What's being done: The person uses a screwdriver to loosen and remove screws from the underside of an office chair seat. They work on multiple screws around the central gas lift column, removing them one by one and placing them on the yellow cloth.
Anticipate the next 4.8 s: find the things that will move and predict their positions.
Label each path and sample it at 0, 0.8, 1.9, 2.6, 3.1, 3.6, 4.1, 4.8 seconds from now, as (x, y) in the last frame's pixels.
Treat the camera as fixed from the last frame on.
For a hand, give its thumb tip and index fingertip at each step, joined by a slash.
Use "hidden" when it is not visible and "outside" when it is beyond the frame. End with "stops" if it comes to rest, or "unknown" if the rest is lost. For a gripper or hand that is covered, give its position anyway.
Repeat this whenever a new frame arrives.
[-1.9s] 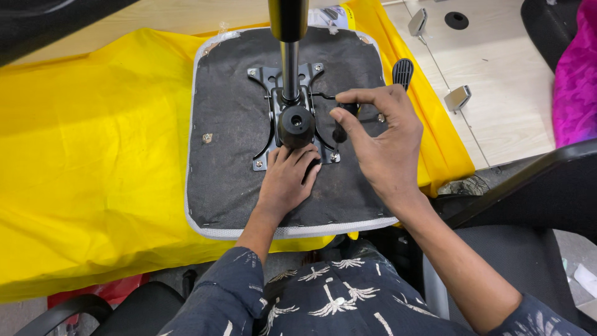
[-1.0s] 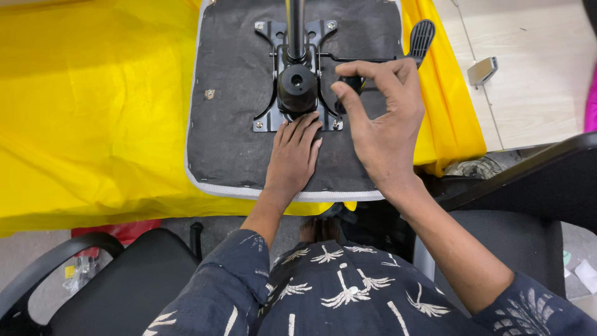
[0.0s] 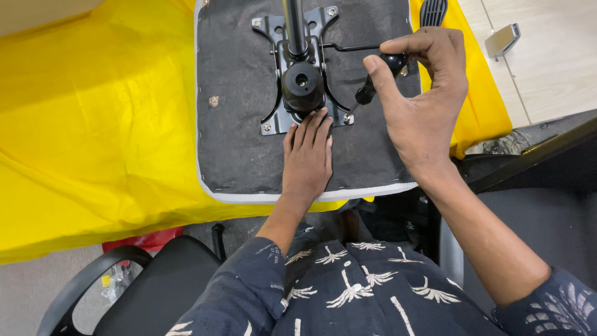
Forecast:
black-handled screwdriver: (368, 90) (346, 78) (368, 91) (364, 95) (366, 99) (366, 97) (356, 102) (373, 91)
right hand: (370, 62)/(390, 59) (333, 71)/(345, 65) (367, 71)/(399, 50) (358, 72)/(377, 53) (356, 89)/(370, 61) (373, 84)/(369, 59) (358, 101)/(355, 81) (379, 77)/(392, 52)

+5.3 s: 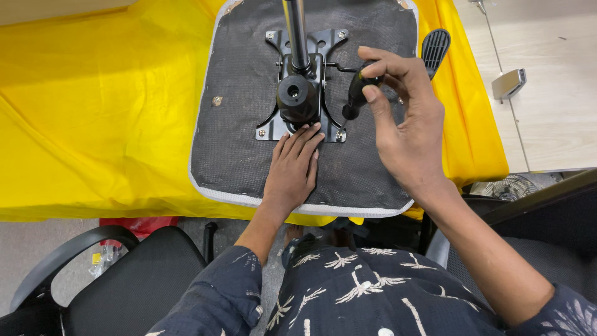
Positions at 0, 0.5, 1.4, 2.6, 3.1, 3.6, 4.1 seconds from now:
right hand: (361, 89)/(370, 76) (356, 97)/(374, 75) (349, 98)/(357, 72) (342, 108)/(370, 87) (335, 107)/(364, 91) (351, 100)/(371, 82) (363, 102)/(385, 78)

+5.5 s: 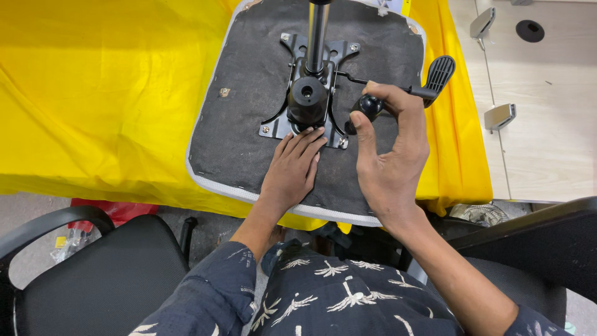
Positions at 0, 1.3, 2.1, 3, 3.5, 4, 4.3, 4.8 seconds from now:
black-handled screwdriver: (356, 116) (357, 116) (364, 119) (358, 115) (363, 113) (360, 112) (365, 115) (369, 116)
right hand: (354, 114)/(373, 92) (363, 121)/(391, 89) (364, 113)/(386, 100) (360, 101)/(375, 85) (374, 100)/(383, 86) (369, 104)/(377, 85) (366, 95)/(389, 83) (374, 94)/(397, 87)

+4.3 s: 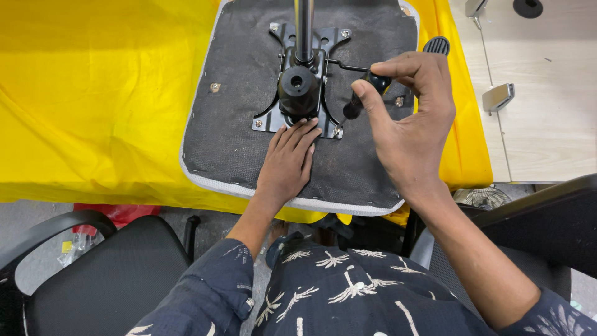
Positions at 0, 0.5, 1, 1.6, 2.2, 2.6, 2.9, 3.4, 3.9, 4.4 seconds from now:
right hand: (356, 81)/(379, 67) (365, 80)/(387, 71) (350, 91)/(374, 75) (342, 92)/(365, 73) (363, 76)/(377, 56) (376, 73)/(401, 53) (384, 76)/(399, 58) (379, 70)/(399, 60) (364, 68)/(388, 56) (373, 66)/(393, 52)

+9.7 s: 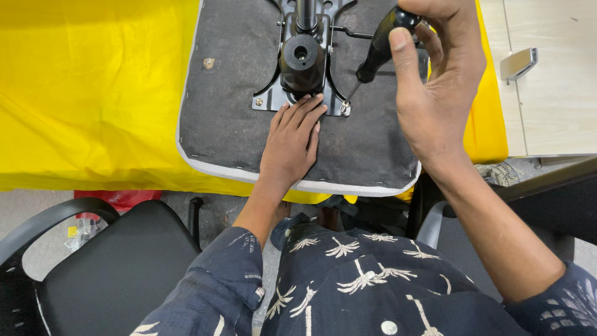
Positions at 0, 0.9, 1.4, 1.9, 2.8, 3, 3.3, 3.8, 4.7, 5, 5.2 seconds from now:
black-handled screwdriver: (372, 63) (375, 58) (371, 58) (368, 57) (374, 59) (373, 62) (378, 57) (379, 75) (383, 92) (367, 87) (367, 87)
metal screw: (344, 106) (346, 107) (345, 107) (345, 107) (346, 107) (347, 107) (352, 106) (351, 115) (339, 108) (320, 111) (285, 118)
right hand: (388, 35)/(409, 17) (401, 29)/(415, 4) (395, 29)/(408, 2) (395, 29)/(410, 1) (378, 21)/(407, 5) (379, 25)/(404, 13) (394, 18)/(406, 0) (392, 31)/(391, 14) (387, 102)/(415, 66) (378, 110)/(387, 74) (374, 110)/(382, 75)

